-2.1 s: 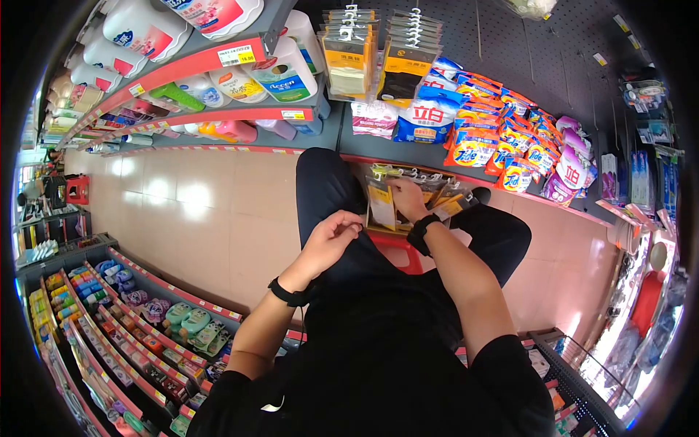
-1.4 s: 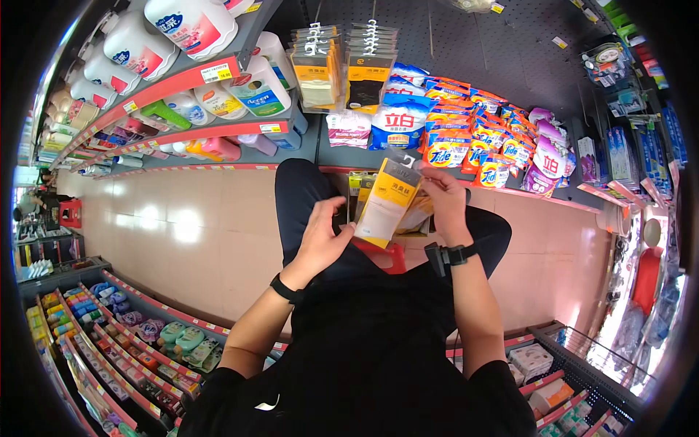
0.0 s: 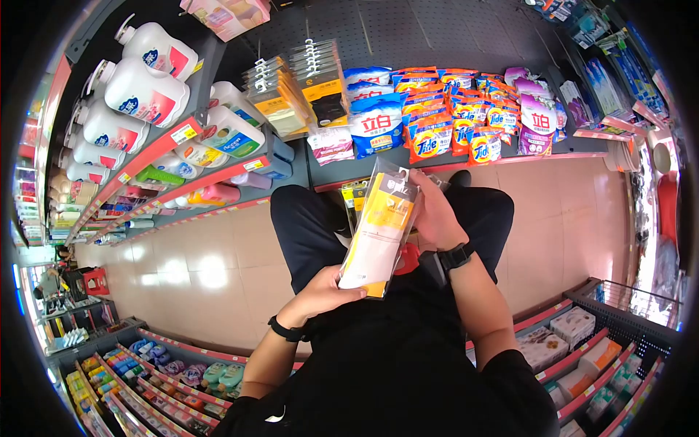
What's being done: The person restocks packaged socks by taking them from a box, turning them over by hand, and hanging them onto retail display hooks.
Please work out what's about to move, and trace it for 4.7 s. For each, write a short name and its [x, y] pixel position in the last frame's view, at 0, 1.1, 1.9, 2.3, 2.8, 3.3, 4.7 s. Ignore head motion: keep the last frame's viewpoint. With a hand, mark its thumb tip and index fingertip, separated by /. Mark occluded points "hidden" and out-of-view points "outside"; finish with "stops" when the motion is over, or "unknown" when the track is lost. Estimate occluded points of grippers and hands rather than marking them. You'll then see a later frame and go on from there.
white socks in yellow pack: [380, 228] [334, 203] [272, 138] [275, 132] [286, 129] [276, 109] [282, 105]
left hand: [367, 294]/[372, 277] [342, 257]/[345, 243] [273, 183]/[264, 158] [276, 172]/[269, 149] [273, 177]/[265, 163] [298, 229]/[298, 219] [352, 253]/[355, 247]
right hand: [413, 176]/[401, 174] [353, 201]/[346, 190] [282, 140]/[280, 135] [284, 129]/[283, 129] [290, 112]/[290, 115] [279, 93]/[282, 98] [428, 195]/[439, 178]

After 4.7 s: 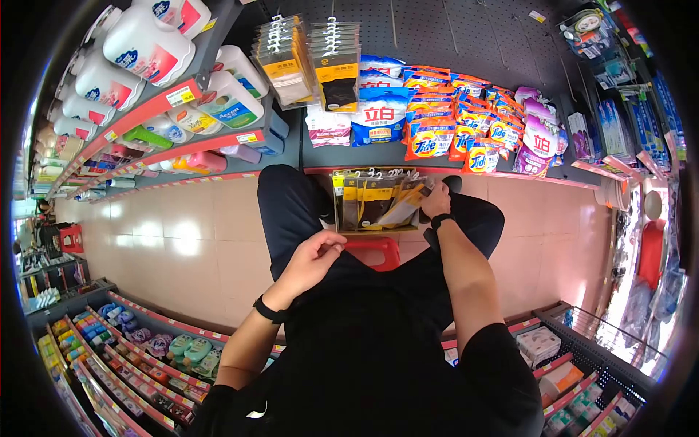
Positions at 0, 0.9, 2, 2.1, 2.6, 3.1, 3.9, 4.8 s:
white socks in yellow pack: [405, 204] [396, 213] [387, 251] [386, 247] [380, 241] [361, 219] [308, 171] [273, 107]
left hand: [340, 248]/[345, 242] [353, 244]/[352, 227] [346, 302]/[350, 282] [343, 299]/[347, 279] [342, 294]/[349, 278] [340, 278]/[346, 264] [317, 226]/[321, 211] [273, 159]/[278, 142]
right hand: [420, 196]/[434, 181] [427, 188]/[428, 180] [427, 198]/[423, 196] [427, 194]/[424, 194] [421, 187]/[416, 186] [404, 187]/[395, 176] [326, 184]/[323, 168] [288, 113]/[288, 107]

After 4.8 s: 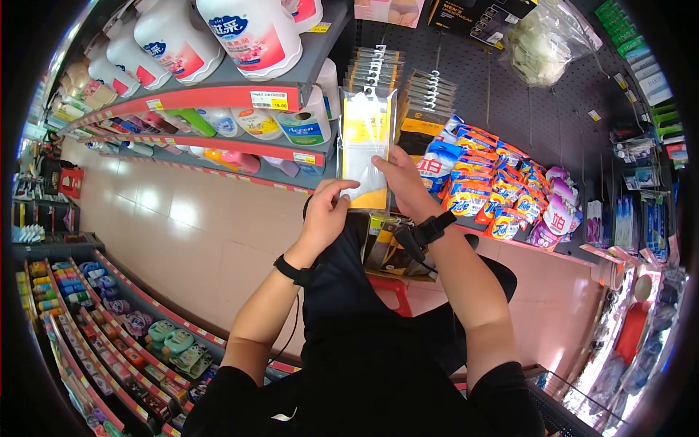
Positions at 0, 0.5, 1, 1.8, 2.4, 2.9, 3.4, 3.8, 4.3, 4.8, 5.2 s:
white socks in yellow pack: [366, 150] [365, 136] [366, 120] stops
black socks in yellow pack: hidden hidden hidden [426, 257] [420, 269] [445, 291] [422, 285] [414, 271] [418, 197] [417, 171] [411, 152]
left hand: [346, 200]/[356, 185] [348, 205]/[350, 190] [358, 277]/[365, 271] [391, 307]/[398, 303] [394, 303]/[399, 293] [407, 334]/[411, 317] [409, 328]/[412, 321] [405, 320]/[409, 309] [397, 235]/[388, 192] [403, 200]/[399, 162] [402, 181]/[397, 149]
right hand: [374, 158]/[371, 149] [368, 140]/[365, 138] [411, 193]/[406, 192] [425, 248]/[425, 232] [429, 268]/[432, 260] [489, 252]/[479, 244] [448, 261]/[438, 247] [436, 263]/[427, 249] [434, 195]/[428, 180] [428, 162]/[421, 156] [421, 140]/[414, 135]

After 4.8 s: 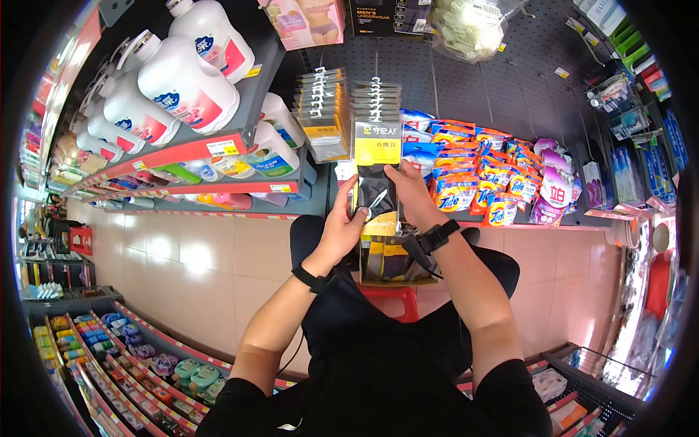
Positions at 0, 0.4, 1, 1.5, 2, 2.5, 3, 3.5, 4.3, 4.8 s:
black socks in yellow pack: [378, 179] [373, 162] [376, 151] [376, 151] [376, 151] [376, 151] [376, 151] [376, 151] hidden hidden
light gray socks in yellow pack: hidden hidden [431, 260] [434, 263] [432, 275] [447, 322] [433, 331] [397, 288] [373, 199] [375, 183]
left hand: [367, 210]/[355, 175] [368, 192]/[358, 162] [374, 278]/[379, 271] [375, 301]/[380, 294] [378, 308]/[383, 301] [394, 321]/[389, 287] [390, 354]/[397, 333] [388, 320]/[391, 299] [364, 227]/[350, 195] [367, 213]/[354, 184]
right hand: [387, 168]/[381, 164] [379, 147]/[372, 144] [434, 203]/[434, 203] [439, 250]/[438, 237] [435, 260]/[432, 254] [474, 255]/[468, 246] [461, 256]/[452, 254] [411, 284]/[403, 271] [389, 191]/[383, 184] [388, 176]/[384, 172]

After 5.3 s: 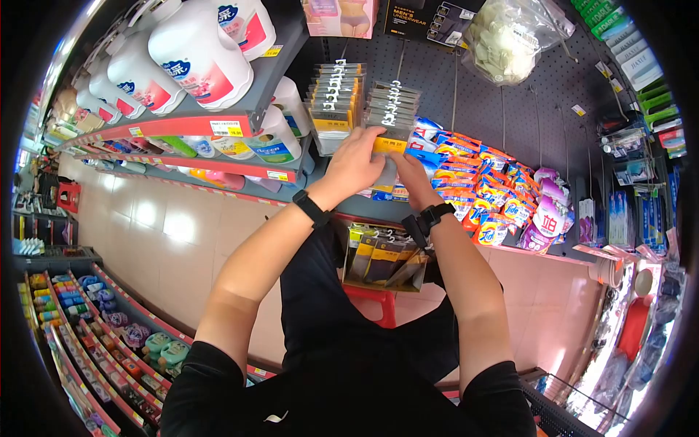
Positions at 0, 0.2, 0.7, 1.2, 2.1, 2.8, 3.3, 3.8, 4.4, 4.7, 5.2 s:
light gray socks in yellow pack: [387, 161] [391, 154] [387, 133] [384, 144] stops
gray socks in yellow pack: hidden hidden hidden [407, 274] [408, 272] [416, 307] [414, 312] [408, 299] [401, 295] [400, 289] [387, 267]
left hand: [379, 156]/[382, 129] [381, 147]/[382, 127] [384, 142]/[384, 123] [355, 279]/[358, 274] [355, 306]/[358, 299] [371, 311]/[373, 291] [379, 344]/[381, 331] [380, 350]/[388, 332] [377, 354]/[383, 345] [375, 346]/[381, 337] [370, 326]/[377, 317]
right hand: [391, 153]/[385, 153] [390, 133]/[388, 139] [392, 122]/[392, 129] [414, 258]/[412, 255] [421, 260]/[425, 246] [439, 290]/[439, 280] [470, 271]/[472, 250] [442, 294]/[434, 283] [436, 294]/[426, 280] [430, 294]/[421, 279] [402, 280]/[398, 262]

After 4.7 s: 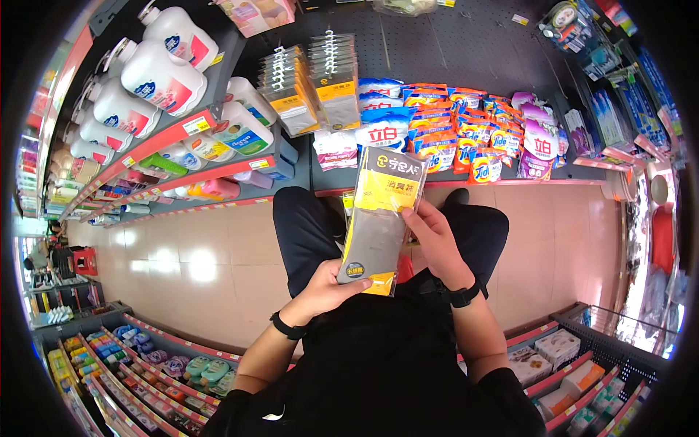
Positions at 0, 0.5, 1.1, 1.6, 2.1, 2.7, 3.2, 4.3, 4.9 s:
gray socks in yellow pack: [380, 221] [364, 205] [342, 141] [341, 125] [340, 111] stops
charcoal socks in yellow pack: hidden hidden hidden hidden hidden [383, 230] [412, 237] [386, 225] [366, 215]
left hand: [370, 283]/[374, 274] [359, 264]/[366, 255] [333, 185]/[326, 166] [337, 166]/[326, 143] [348, 223]/[353, 215] [349, 248]/[354, 241] [377, 271]/[368, 233] [378, 306]/[385, 284] [355, 262]/[344, 220]
right hand: [404, 211]/[394, 201] [374, 206]/[368, 192] [343, 133]/[341, 125] [344, 117]/[342, 116] [389, 175]/[395, 165] [390, 226]/[390, 214] [449, 191]/[443, 178] [407, 209]/[398, 187] [380, 211]/[374, 197]

